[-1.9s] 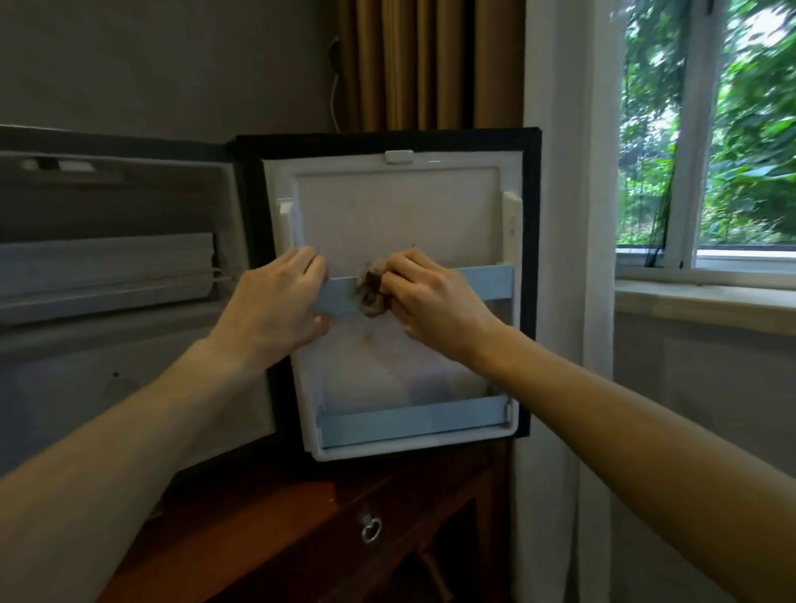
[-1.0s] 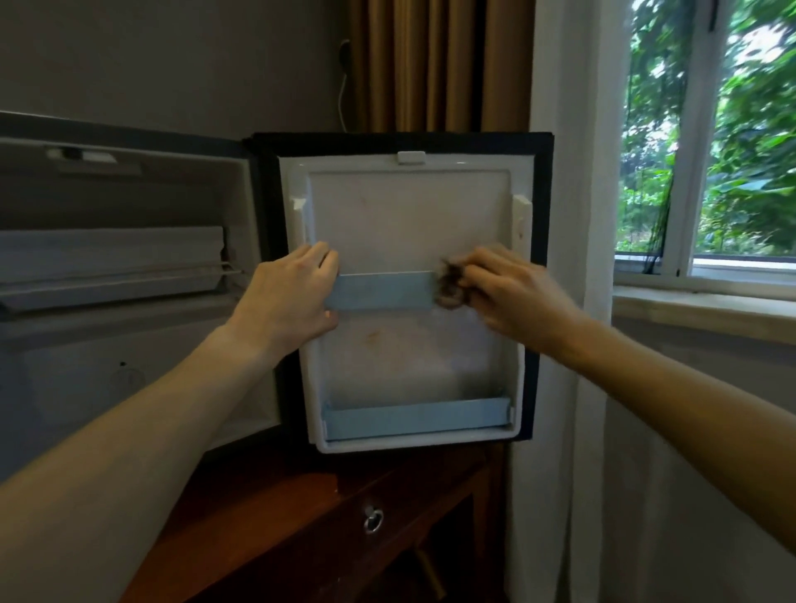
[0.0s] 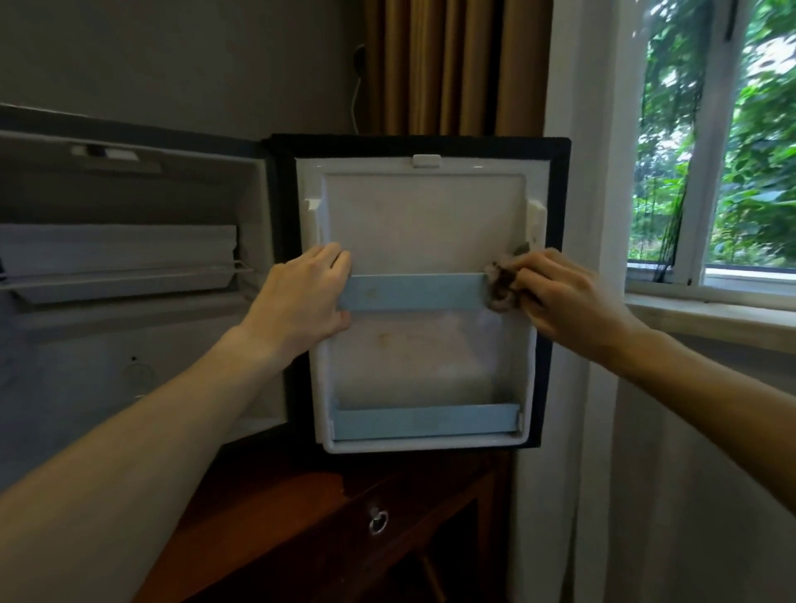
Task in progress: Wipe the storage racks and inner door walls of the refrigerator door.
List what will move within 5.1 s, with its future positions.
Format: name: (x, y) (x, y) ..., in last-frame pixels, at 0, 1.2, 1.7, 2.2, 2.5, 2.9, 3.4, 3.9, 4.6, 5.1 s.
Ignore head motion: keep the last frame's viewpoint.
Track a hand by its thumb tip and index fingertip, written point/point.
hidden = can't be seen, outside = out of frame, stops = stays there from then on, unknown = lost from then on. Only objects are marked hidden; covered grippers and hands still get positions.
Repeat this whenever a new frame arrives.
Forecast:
crumpled gray-brown cleaning cloth: (501, 283) (348, 294) (345, 291) (470, 280) (334, 298) (470, 288) (353, 290) (414, 287) (484, 280) (382, 286)
left hand: (345, 310)/(337, 283) (337, 309)/(336, 272) (341, 307)/(340, 273) (342, 309)/(343, 273) (337, 303)/(338, 273) (324, 312)/(322, 281) (328, 309)/(323, 279) (334, 309)/(335, 280) (339, 309)/(340, 278) (330, 316)/(327, 283)
right hand: (519, 299)/(511, 285) (374, 296)/(371, 289) (368, 297)/(368, 294) (478, 293)/(486, 287) (348, 297)/(349, 293) (482, 297)/(483, 280) (372, 295)/(371, 283) (430, 292)/(428, 276) (494, 289)/(496, 280) (403, 297)/(404, 284)

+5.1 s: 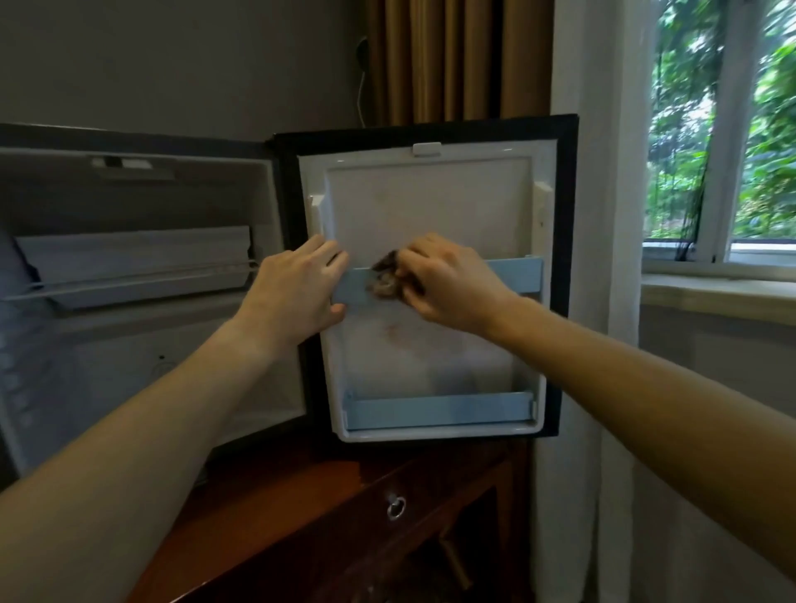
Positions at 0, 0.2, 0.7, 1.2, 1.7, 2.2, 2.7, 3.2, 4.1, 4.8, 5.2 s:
crumpled gray-brown cleaning cloth: (387, 277) (479, 269) (345, 287) (493, 272) (421, 168) (344, 149) (538, 131) (385, 135) (546, 144) (564, 262) (559, 281)
left hand: (339, 309)/(334, 277) (339, 305)/(334, 274) (335, 298)/(339, 276) (339, 312)/(336, 281) (418, 290)/(416, 252) (414, 286)/(416, 252) (409, 303)/(405, 272) (412, 300)/(408, 268) (406, 307)/(401, 275) (418, 306)/(414, 270) (515, 292)/(525, 261)
right hand: (407, 287)/(408, 274) (492, 277)/(497, 269) (358, 297)/(356, 282) (507, 281)/(510, 271) (431, 179)/(429, 158) (364, 156)/(353, 140) (559, 140)/(558, 131) (398, 135)/(388, 121) (565, 147)/(562, 134) (562, 269)/(559, 261) (564, 285)/(560, 278)

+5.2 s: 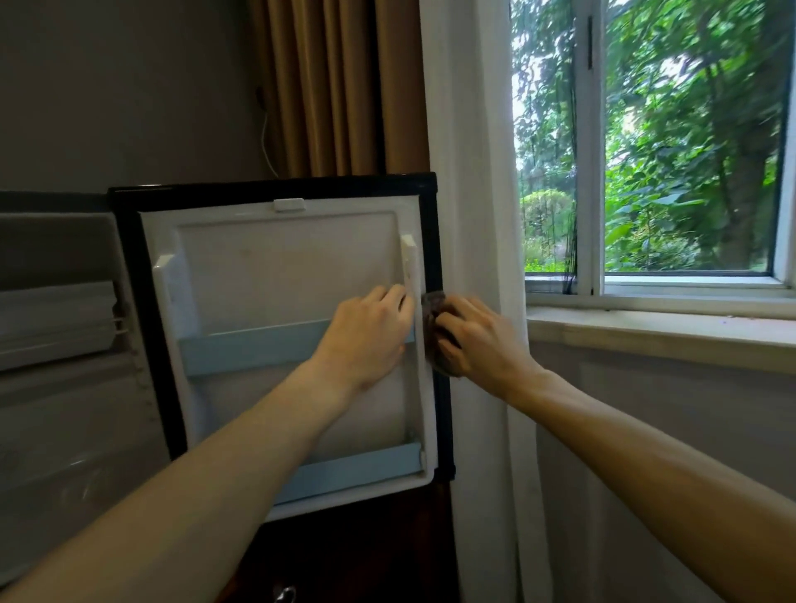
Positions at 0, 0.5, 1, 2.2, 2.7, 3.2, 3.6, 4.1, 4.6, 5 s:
crumpled gray-brown cleaning cloth: (437, 331) (417, 205) (430, 292) (429, 319) (426, 286) (440, 423) (422, 221) (443, 425) (432, 316) (434, 315)
left hand: (391, 346)/(398, 314) (400, 355)/(399, 311) (397, 364)/(390, 322) (393, 371)/(385, 334) (399, 367)/(391, 324) (399, 362)/(391, 326) (397, 360)/(390, 318) stops
right hand: (440, 335)/(438, 327) (422, 226)/(425, 206) (444, 336)/(430, 275) (429, 351)/(422, 320) (426, 317)/(426, 290) (435, 455)/(430, 433) (423, 249)/(427, 233) (436, 446)/(434, 422) (430, 337)/(429, 313) (432, 339)/(433, 314)

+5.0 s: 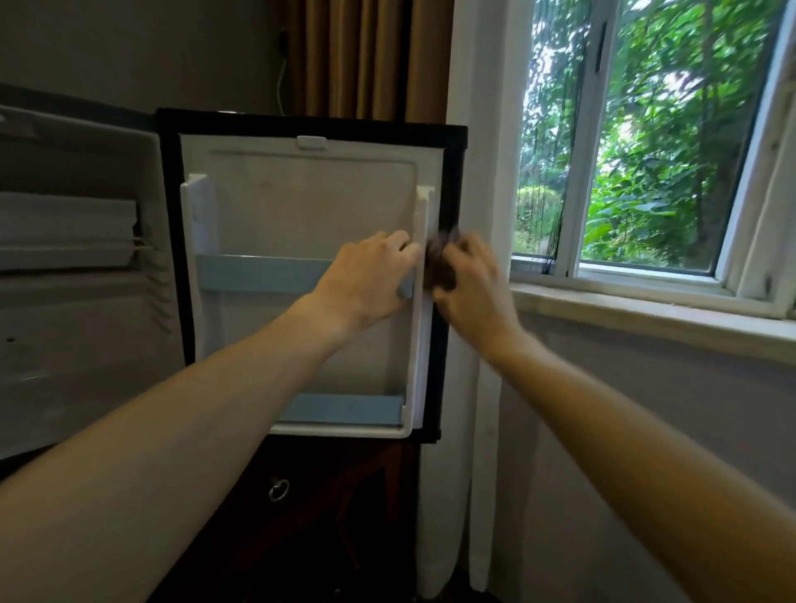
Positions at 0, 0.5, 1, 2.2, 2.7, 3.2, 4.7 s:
crumpled gray-brown cleaning cloth: (439, 262) (434, 362) (393, 141) (132, 267) (168, 218) (190, 184) (202, 227)
left hand: (411, 289)/(409, 258) (400, 288)/(407, 261) (290, 257)/(294, 213) (121, 285)/(129, 226) (145, 231)/(153, 187) (210, 214)/(202, 180) (207, 243)/(205, 222)
right hand: (435, 282)/(438, 262) (425, 375)/(424, 364) (385, 170)/(399, 136) (321, 273)/(343, 273) (332, 268)/(351, 267) (336, 265)/(352, 266) (338, 261)/(351, 263)

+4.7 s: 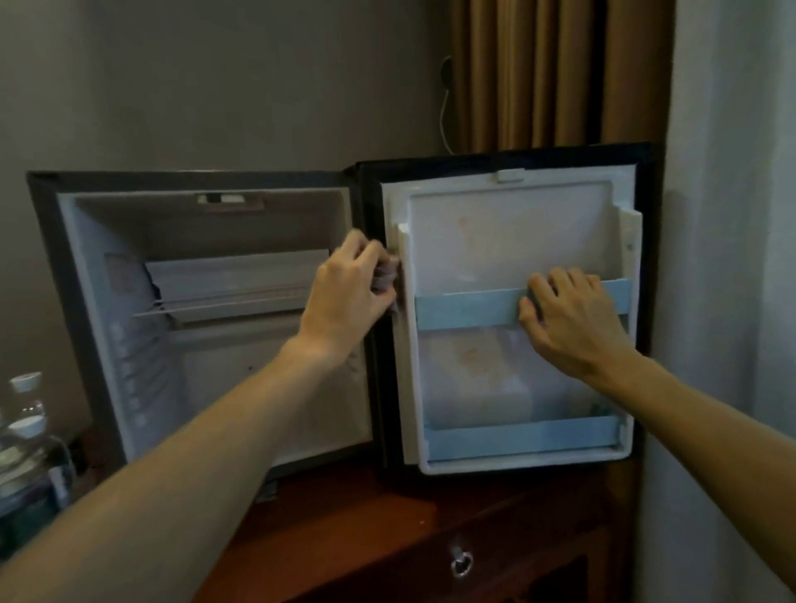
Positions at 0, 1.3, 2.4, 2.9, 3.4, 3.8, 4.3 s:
crumpled gray-brown cleaning cloth: (384, 271) (400, 446) (403, 480) (380, 220) (394, 405) (387, 341) (381, 287)
left hand: (389, 287)/(387, 267) (399, 456)/(397, 453) (400, 485)/(405, 467) (376, 218)/(376, 203) (395, 420)/(399, 403) (389, 347)/(389, 335) (378, 293)/(379, 282)

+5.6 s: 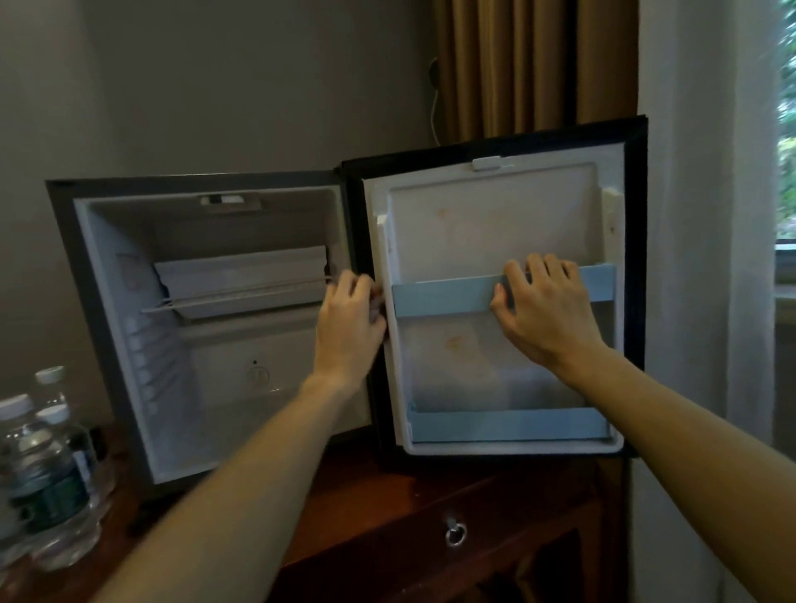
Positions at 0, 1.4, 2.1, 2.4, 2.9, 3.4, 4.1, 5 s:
crumpled gray-brown cleaning cloth: (377, 305) (384, 354) (387, 396) (449, 371) (444, 364) (440, 370) (446, 365) (453, 356)
left hand: (373, 314)/(375, 298) (380, 371)/(385, 350) (398, 405)/(390, 388) (451, 393)/(456, 370) (435, 365)/(440, 352) (433, 377)/(440, 362) (440, 367)/(443, 361) (442, 358)/(444, 347)
right hand: (504, 283)/(521, 283) (507, 279)/(523, 280) (506, 282)/(522, 281) (505, 282)/(522, 283) (511, 287)/(521, 280) (543, 288)/(552, 280) (539, 289)/(556, 286) (537, 290)/(553, 287)

